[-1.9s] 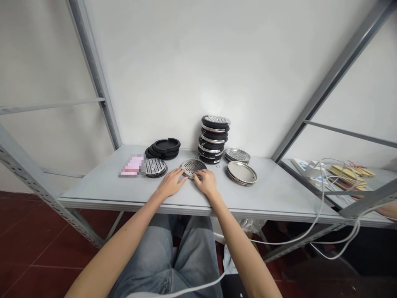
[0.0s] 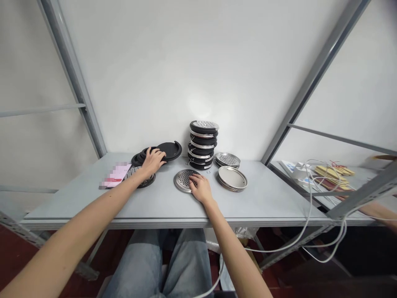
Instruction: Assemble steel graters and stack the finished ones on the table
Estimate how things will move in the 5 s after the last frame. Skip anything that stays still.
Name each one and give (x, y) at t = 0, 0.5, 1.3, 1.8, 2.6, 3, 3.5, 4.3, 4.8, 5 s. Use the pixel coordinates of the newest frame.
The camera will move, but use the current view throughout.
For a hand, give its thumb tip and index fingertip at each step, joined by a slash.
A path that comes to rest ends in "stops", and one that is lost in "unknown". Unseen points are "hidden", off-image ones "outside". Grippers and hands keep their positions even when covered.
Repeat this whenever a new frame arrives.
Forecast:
black round plastic base: (167, 151) (177, 179) (178, 176) (168, 170) (176, 180) stops
left hand: (164, 161)/(166, 158) (161, 178)/(167, 178) (168, 185)/(171, 183) (157, 180)/(161, 178) (162, 186)/(174, 183) (168, 188)/(168, 175) (170, 188)/(167, 173) (170, 191)/(168, 173) (170, 190)/(173, 180) (170, 191)/(173, 181)
right hand: (190, 181)/(188, 178) (195, 183)/(188, 171) (183, 187)/(189, 169) (182, 189)/(187, 177) (189, 186)/(187, 177) (191, 184)/(190, 178) (196, 180)/(198, 173) (191, 184)/(192, 179) (189, 187)/(189, 181) (189, 188)/(188, 182)

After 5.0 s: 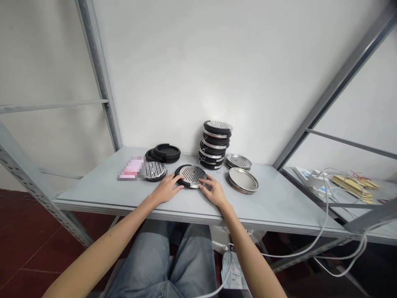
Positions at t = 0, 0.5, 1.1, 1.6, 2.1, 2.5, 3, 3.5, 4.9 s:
left hand: (183, 186)/(185, 177) (183, 186)/(182, 173) (183, 185)/(178, 168) (182, 188)/(177, 167) (182, 189)/(177, 169) (185, 190)/(184, 174) stops
right hand: (200, 186)/(199, 180) (201, 185)/(203, 175) (198, 188)/(203, 174) (198, 188)/(205, 169) (197, 189)/(205, 170) (198, 186)/(204, 170) (200, 183)/(200, 179) (209, 183)/(206, 179) (196, 188)/(200, 175)

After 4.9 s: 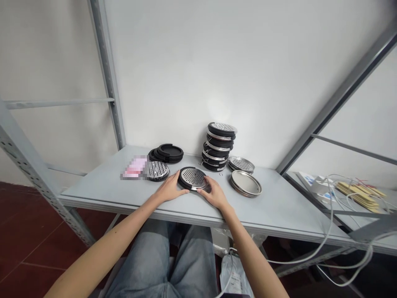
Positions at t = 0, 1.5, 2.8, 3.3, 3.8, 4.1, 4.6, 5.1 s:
round steel grater with rim: (193, 177) (192, 172) (192, 160) (192, 157) stops
black round plastic base: (192, 179) (190, 175) (192, 163) (191, 160) stops
right hand: (198, 190)/(203, 176) (206, 184)/(206, 179) stops

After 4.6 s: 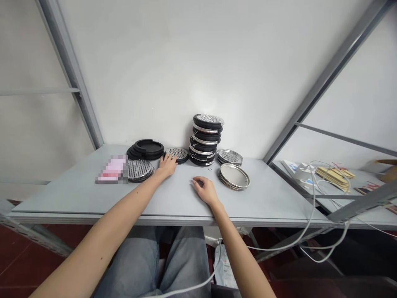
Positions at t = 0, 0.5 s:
left hand: (177, 163)/(177, 157) (176, 195)/(180, 186)

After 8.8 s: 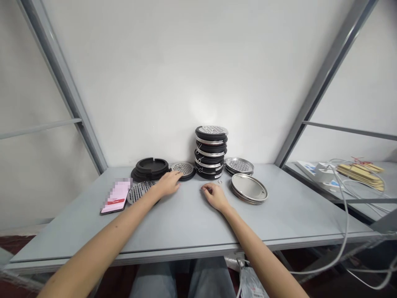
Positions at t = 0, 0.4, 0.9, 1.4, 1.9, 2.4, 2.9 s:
shallow round steel tray: (249, 186) (249, 186) (248, 184) (238, 179) (183, 195) (189, 198) (190, 198)
left hand: (178, 183)/(183, 176) (186, 188)/(186, 177) (186, 194)/(187, 188) (184, 196)/(189, 191) (160, 187)/(164, 184) (153, 191)/(141, 180) (155, 195)/(143, 183)
right hand: (204, 189)/(201, 191) (216, 181)/(213, 180) (232, 184)/(236, 187) (246, 173)/(246, 175) (188, 208)/(187, 209) (196, 191)/(196, 196) (199, 188)/(197, 191)

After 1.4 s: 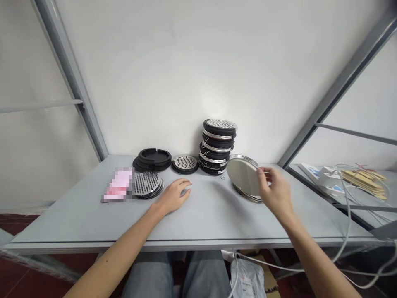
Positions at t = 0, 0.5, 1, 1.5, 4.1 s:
shallow round steel tray: (246, 176) (187, 188) (192, 191) stops
perforated steel grater disc: (147, 182) (147, 182) (150, 180) (150, 179) (200, 184)
left hand: (189, 189)/(194, 185) (165, 178)/(168, 175) (156, 182)/(144, 169) (158, 185)/(146, 172) unknown
right hand: (256, 171)/(254, 173) (192, 201)/(190, 202) (200, 185)/(199, 189) (203, 182)/(200, 185) (209, 176)/(205, 173)

